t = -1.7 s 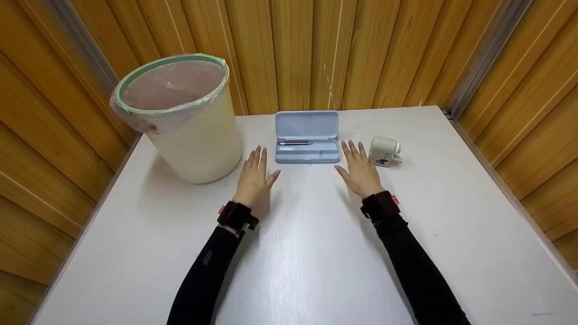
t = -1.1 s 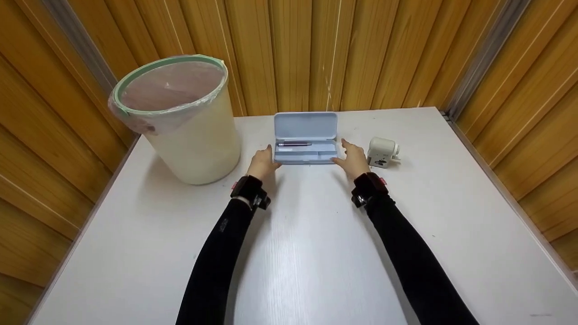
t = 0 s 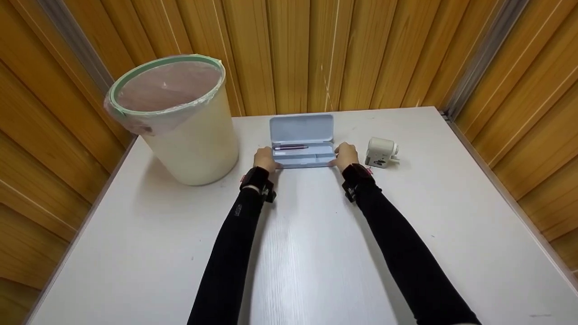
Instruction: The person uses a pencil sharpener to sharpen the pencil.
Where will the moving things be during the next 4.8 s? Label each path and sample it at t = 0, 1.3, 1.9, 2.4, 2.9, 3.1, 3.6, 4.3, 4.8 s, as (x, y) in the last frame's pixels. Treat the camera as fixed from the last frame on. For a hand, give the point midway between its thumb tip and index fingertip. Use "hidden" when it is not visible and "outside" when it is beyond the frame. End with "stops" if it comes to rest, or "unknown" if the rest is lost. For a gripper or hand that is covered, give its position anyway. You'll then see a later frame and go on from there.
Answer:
light blue pencil case: (303, 143) (300, 160) (300, 172) (300, 176) stops
short dark red pencil: (291, 147) (288, 164) (288, 177) (287, 181) (287, 181) (287, 181) (287, 181) (288, 181) (288, 187)
left hand: (281, 164) (279, 181) (277, 197) (275, 203) (275, 201) (275, 193) (283, 186) (286, 185) (288, 189)
right hand: (337, 161) (338, 180) (339, 194) stops

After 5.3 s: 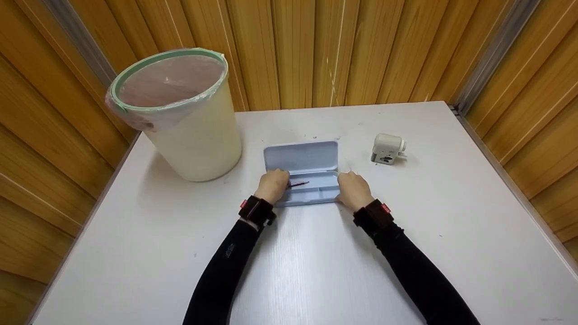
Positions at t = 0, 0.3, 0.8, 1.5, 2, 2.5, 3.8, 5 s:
short dark red pencil: (292, 186) (293, 179) (295, 170) (300, 172) (298, 173) (299, 171) (301, 173) (341, 180)
white hand-crank pencil sharpener: (387, 149) (387, 149) (387, 149) (384, 149) (385, 150) (385, 150) (379, 179) (377, 182)
left hand: (289, 187) (289, 180) (296, 174) (303, 177) (300, 178) (301, 176) (304, 178) (343, 183)
right hand: (345, 195) (344, 195) (355, 180) (382, 147) (390, 143) (390, 146) (386, 175) (385, 179)

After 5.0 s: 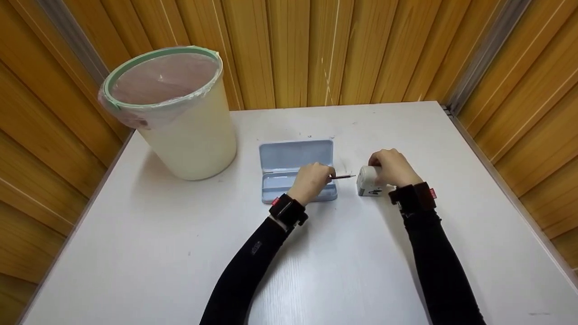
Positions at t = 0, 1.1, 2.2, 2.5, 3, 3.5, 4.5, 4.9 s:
left hand: (337, 181) (344, 183) (348, 184) (360, 184) (375, 183) stops
right hand: (378, 178) (376, 180) (367, 182) (367, 182) (386, 189) (385, 194) (393, 200) (394, 187)

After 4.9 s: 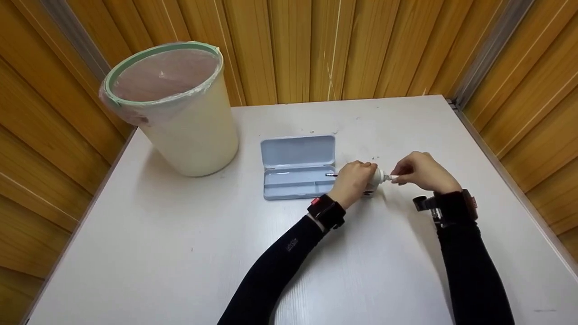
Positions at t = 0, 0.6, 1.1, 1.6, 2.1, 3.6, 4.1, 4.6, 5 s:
right hand: (397, 183) (397, 172) (391, 161) (386, 166) (386, 183) (397, 180) (396, 168) (388, 161) (386, 168)

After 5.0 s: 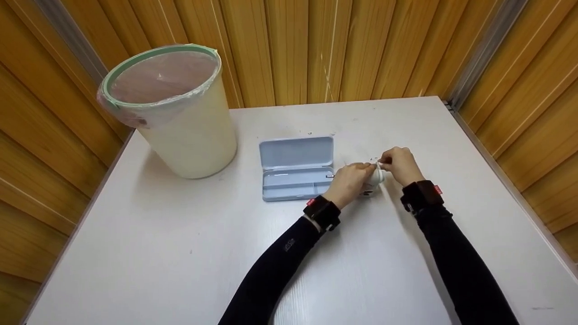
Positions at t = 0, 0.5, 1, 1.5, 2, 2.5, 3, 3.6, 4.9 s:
right hand: (384, 168) (385, 177) (388, 198) (391, 201) (395, 185) (394, 170) (392, 166) (390, 162) (395, 193)

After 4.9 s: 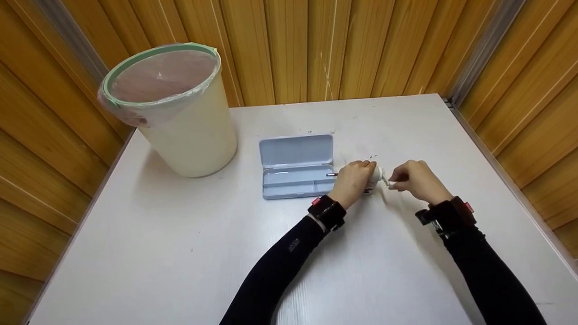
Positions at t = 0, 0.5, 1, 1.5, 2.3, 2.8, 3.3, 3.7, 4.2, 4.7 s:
right hand: (395, 190) (392, 167) (386, 163) (384, 190) (394, 178) (391, 166) (385, 165) (384, 181) (386, 194) (393, 193)

